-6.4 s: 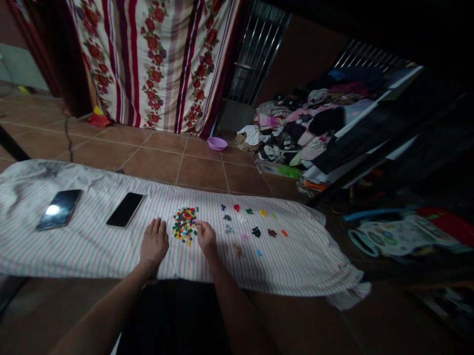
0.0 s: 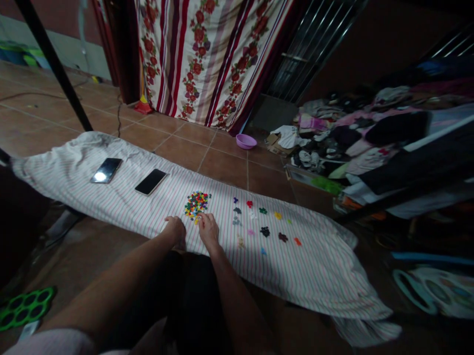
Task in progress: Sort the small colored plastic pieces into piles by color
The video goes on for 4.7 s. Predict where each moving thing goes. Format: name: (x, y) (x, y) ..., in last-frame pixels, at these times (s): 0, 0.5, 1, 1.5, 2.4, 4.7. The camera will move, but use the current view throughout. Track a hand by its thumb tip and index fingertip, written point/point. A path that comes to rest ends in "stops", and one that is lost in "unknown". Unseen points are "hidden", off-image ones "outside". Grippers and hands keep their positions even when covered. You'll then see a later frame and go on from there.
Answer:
small orange plastic piece: hidden hidden hidden (203, 214) (207, 215) (302, 243)
left hand: (181, 243)/(181, 233) (181, 246)/(182, 234) (179, 242)/(181, 234) (179, 237)/(180, 233) (182, 236)/(180, 232) (171, 233)/(173, 234)
right hand: (201, 219)/(197, 214) (199, 217)/(198, 215) (199, 217)/(198, 215) (202, 216)/(200, 214) (208, 215)/(205, 213) (304, 247)/(298, 242)

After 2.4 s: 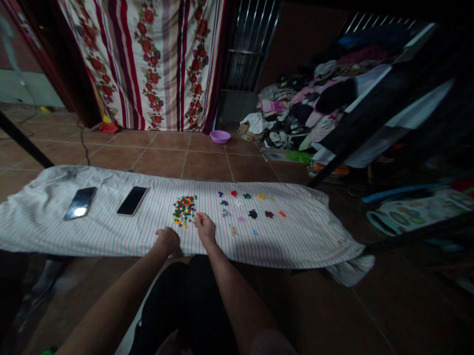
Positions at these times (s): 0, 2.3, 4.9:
small orange plastic piece: (196, 216) (286, 215) (283, 214)
left hand: (177, 245)/(175, 241) (166, 245)/(169, 245) unknown
right hand: (198, 216)/(195, 215) (290, 217)/(284, 215) (198, 220)/(196, 219)

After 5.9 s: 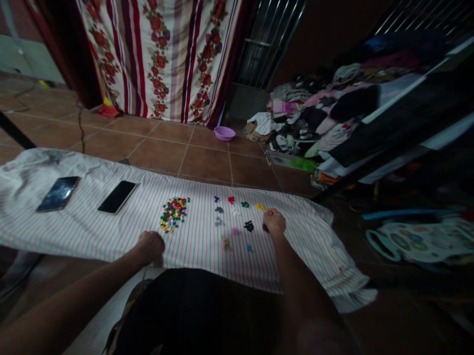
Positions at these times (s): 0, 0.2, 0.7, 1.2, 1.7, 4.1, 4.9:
right hand: (269, 214)/(266, 212) (268, 211)/(264, 210) (264, 210)/(260, 207) (214, 215)/(208, 213) (186, 227)/(182, 220) (244, 213)/(240, 208) (241, 214)/(236, 206)

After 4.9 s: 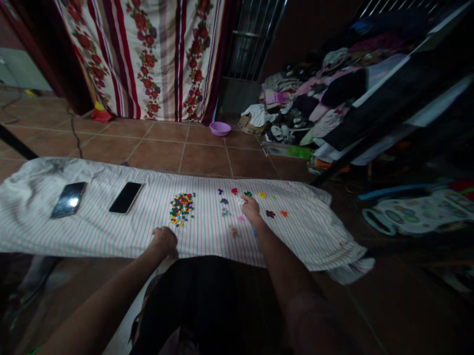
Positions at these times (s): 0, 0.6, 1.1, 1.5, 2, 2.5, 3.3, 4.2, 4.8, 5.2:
small dark green plastic piece: hidden hidden hidden hidden hidden (189, 219) hidden (254, 193) (249, 193) (248, 194)
right hand: (245, 204)/(240, 197) (210, 210)/(203, 204) (182, 227)/(179, 222) (192, 224)/(188, 217) stops

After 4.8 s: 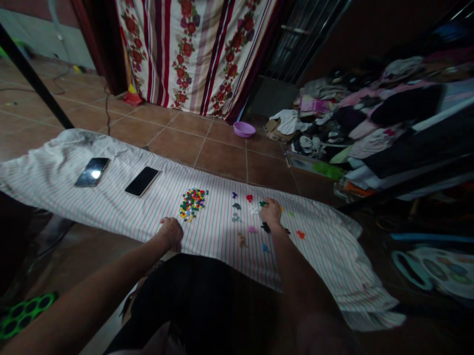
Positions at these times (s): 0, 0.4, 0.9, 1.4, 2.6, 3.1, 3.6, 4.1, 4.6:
small gray plastic piece: hidden hidden hidden (197, 216) (216, 207) (241, 206) (240, 206) stops
right hand: (266, 206)/(261, 199) (234, 204)/(227, 199) (197, 219)/(192, 213) (198, 219)/(194, 216) (217, 209)/(215, 206) (244, 207)/(241, 206) (243, 209)/(239, 206) (249, 211)/(244, 206) (244, 208)/(241, 202)

